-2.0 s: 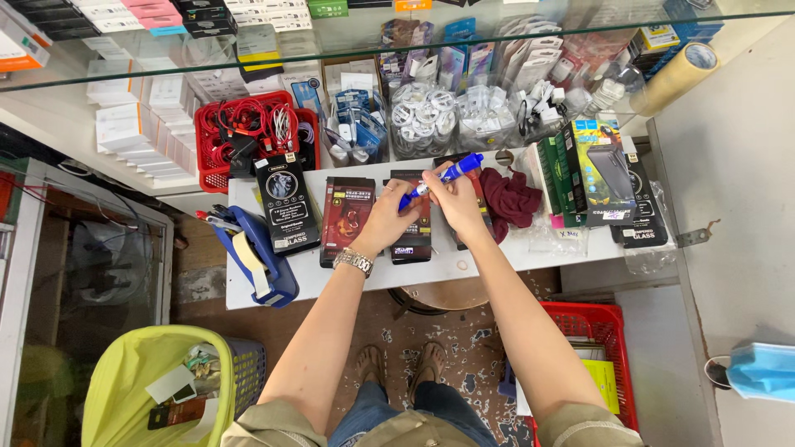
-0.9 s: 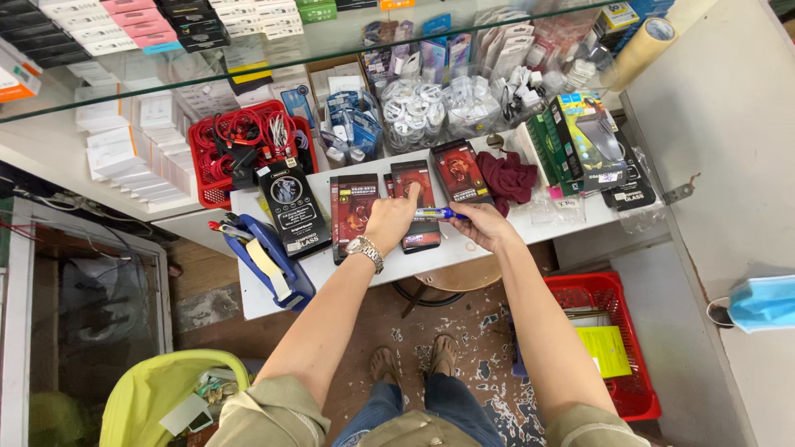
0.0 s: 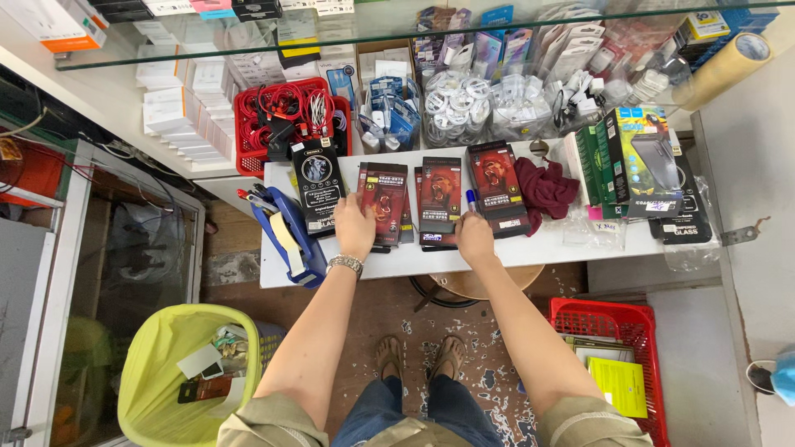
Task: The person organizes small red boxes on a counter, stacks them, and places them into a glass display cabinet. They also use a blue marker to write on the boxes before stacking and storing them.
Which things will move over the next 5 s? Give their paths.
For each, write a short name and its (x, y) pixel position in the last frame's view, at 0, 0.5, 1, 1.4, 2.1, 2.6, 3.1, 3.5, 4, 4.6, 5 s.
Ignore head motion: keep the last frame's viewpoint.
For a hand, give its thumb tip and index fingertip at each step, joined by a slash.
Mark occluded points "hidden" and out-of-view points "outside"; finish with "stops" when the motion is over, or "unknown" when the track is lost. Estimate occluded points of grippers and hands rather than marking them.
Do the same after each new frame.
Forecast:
blue marker: (472, 202) (486, 217) (503, 234) stops
red bear-print box: (383, 202) (440, 193) (457, 142) (444, 185) (461, 181) (459, 175) (449, 178) (495, 193) hidden hidden hidden
red box with blue-scribbled label: (440, 201) (440, 201) (468, 174) (460, 213) (503, 189) (511, 187) (504, 213) hidden hidden hidden hidden
red bear-print box stack with white label: (497, 186) (497, 186) (497, 186) (497, 186) (497, 186) (500, 177) (492, 144) (487, 156) (463, 179) (472, 176) (458, 188)
left hand: (367, 207)/(361, 198) (428, 212)/(423, 200) (410, 172)/(416, 170) (412, 191)/(420, 213) (444, 180)/(449, 184) (442, 181)/(447, 183) (445, 188)/(440, 182) (454, 166)/(463, 161) (455, 171)/(450, 174) (457, 169)/(452, 175) (418, 181)/(414, 186)
right hand: (459, 219)/(465, 221) (452, 209)/(453, 218) (482, 160)/(477, 162) (465, 198)/(464, 191) (528, 167)/(521, 176) (491, 205)/(516, 170) (494, 183)/(507, 147) (500, 164)/(494, 156) (533, 172)/(522, 180) (486, 173)/(482, 172) (467, 187)/(459, 190)

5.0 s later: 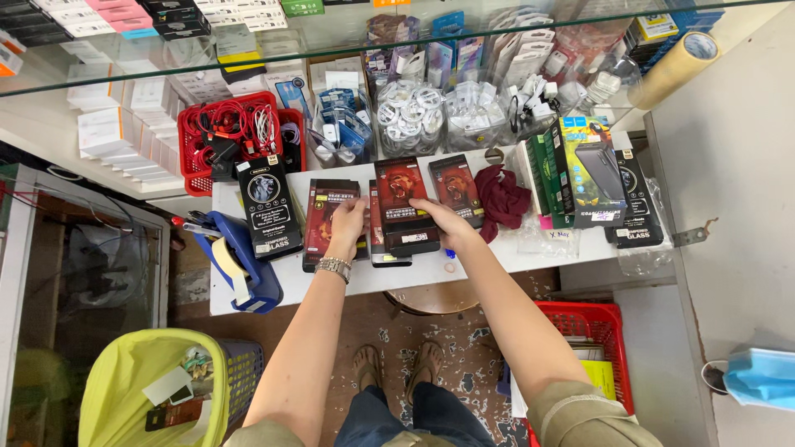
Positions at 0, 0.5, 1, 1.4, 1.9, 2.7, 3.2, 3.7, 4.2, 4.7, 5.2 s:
red bear-print box stack with white label: (405, 201) (435, 192) (475, 212) (505, 274) outside outside outside outside outside outside outside
left hand: (365, 195)/(365, 200) (408, 176)/(410, 191) (446, 179)/(438, 208) (490, 239)/(470, 262) outside/(595, 435) outside outside outside outside outside outside
right hand: (412, 201)/(408, 202) (446, 183)/(437, 192) (491, 191)/(478, 201) (527, 270)/(526, 259) outside/(650, 436) outside outside outside outside outside outside

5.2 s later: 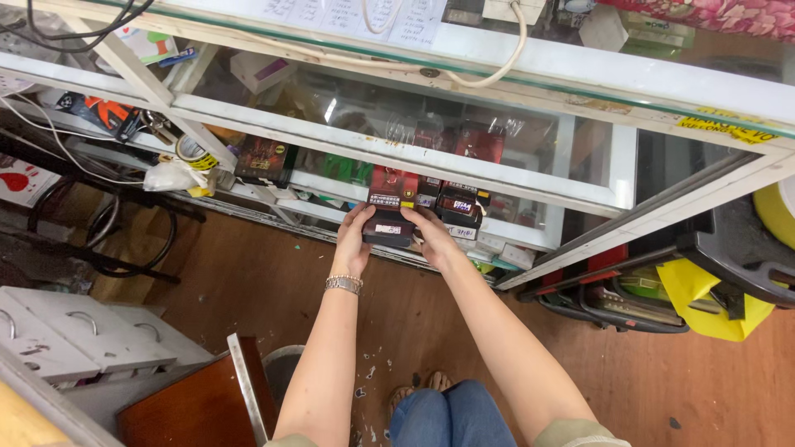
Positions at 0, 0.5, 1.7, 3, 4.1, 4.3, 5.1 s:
red bear-print box stack with white label: (391, 204) (423, 160) (425, 196) (425, 196) hidden hidden hidden
left hand: (370, 209)/(366, 202) (397, 168)/(392, 162) (378, 299)/(382, 289) outside outside outside outside
right hand: (405, 209)/(408, 203) (427, 192)/(425, 194) (393, 288)/(388, 279) outside outside outside outside

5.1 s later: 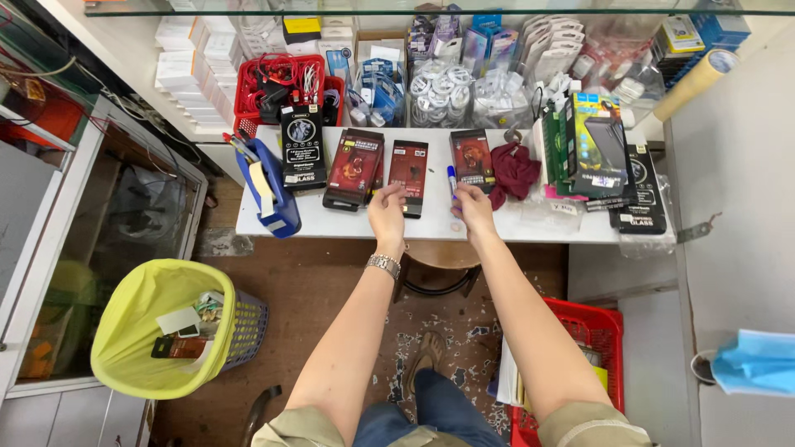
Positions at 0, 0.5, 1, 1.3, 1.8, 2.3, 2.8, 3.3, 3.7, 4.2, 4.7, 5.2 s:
red box with text on its back: (407, 176) (407, 176) (407, 176) (407, 176) (413, 176) (413, 177) (459, 154) stops
red bear-print box: (472, 159) (475, 169) (473, 168) (465, 162) (456, 169) (437, 160) stops
red bear-print box: (355, 164) (355, 164) (355, 164) (355, 164) (355, 164) (355, 164) (355, 164) (357, 165) (364, 138) (365, 129) (395, 131) (410, 113)
left hand: (394, 195)/(399, 185) (455, 174)/(451, 171) (457, 179)/(450, 168) (451, 172)/(448, 166) (400, 179)/(392, 176) (404, 191)/(387, 178) (440, 167)/(429, 158) (377, 183)/(338, 154) (338, 128)/(370, 135) (342, 124)/(364, 127) (381, 118)/(389, 107) (395, 103)/(401, 92)
right hand: (458, 191)/(456, 184) (501, 170)/(497, 174) (494, 174)/(487, 186) (480, 184)/(481, 183) (463, 192)/(474, 174) (428, 190)/(431, 192) (472, 175)/(474, 162) (422, 170)/(430, 157) (387, 143)/(395, 136) (380, 129)/(397, 106) (421, 123)/(407, 119) (436, 109)/(420, 106)

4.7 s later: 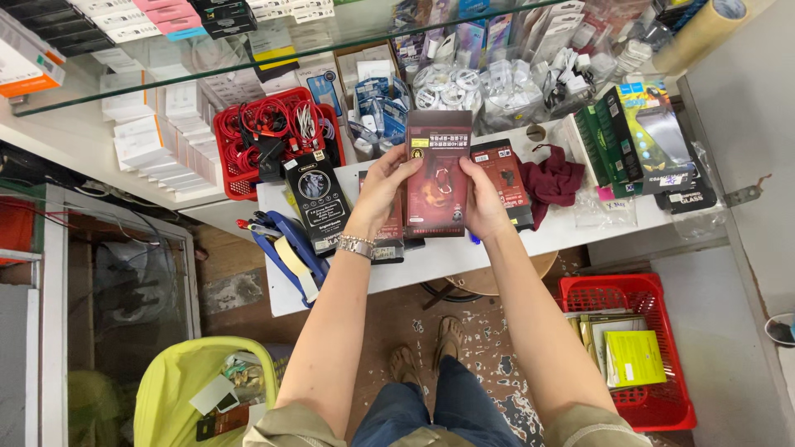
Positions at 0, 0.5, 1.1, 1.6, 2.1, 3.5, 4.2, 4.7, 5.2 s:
red bear-print box: (437, 174) (451, 150) (457, 145) (443, 160) (441, 81) (449, 86) (392, 158) (380, 171) (375, 206)
left hand: (417, 162)/(420, 145) (431, 143)/(432, 127) (439, 139)/(435, 121) (432, 154)/(424, 119) (437, 118)/(412, 94) (441, 119)/(418, 95) (386, 175)/(348, 149) (349, 197)/(339, 182) (275, 215)/(280, 215)
right hand: (465, 158)/(443, 154) (477, 138)/(453, 136) (482, 133)/(456, 131) (475, 138)/(468, 132) (479, 127)/(476, 93) (473, 132)/(474, 98) (409, 169)/(396, 171) (407, 170)/(396, 168) (357, 219)/(362, 209)

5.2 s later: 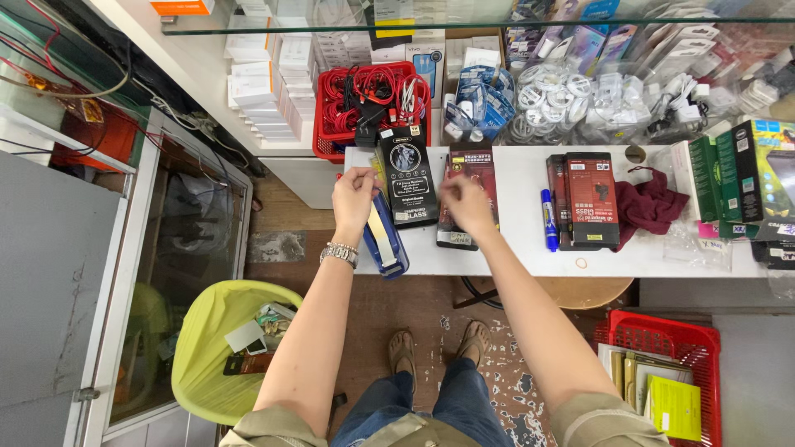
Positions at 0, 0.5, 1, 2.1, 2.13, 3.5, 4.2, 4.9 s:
red bear-print box: (472, 186) (472, 186) (472, 186) (472, 186) (472, 186) (479, 178) (512, 186) (517, 171)
strip of masking tape: hidden (394, 240) (394, 261) (407, 283) (409, 276) (513, 242) (526, 184) (517, 169)
left hand: (374, 173)/(377, 175) (387, 267)/(383, 202) (379, 271)/(386, 218) (375, 266)/(395, 235) (380, 263)/(395, 234) (478, 213)/(516, 200) (501, 222)/(526, 158) (509, 177)/(508, 152)
right hand: (442, 196)/(446, 188) (393, 238)/(403, 242) (403, 268)/(411, 271) (405, 277)/(408, 286) (409, 269)/(412, 279) (528, 241)/(530, 239) (537, 184)/(538, 179) (512, 172)/(526, 151)

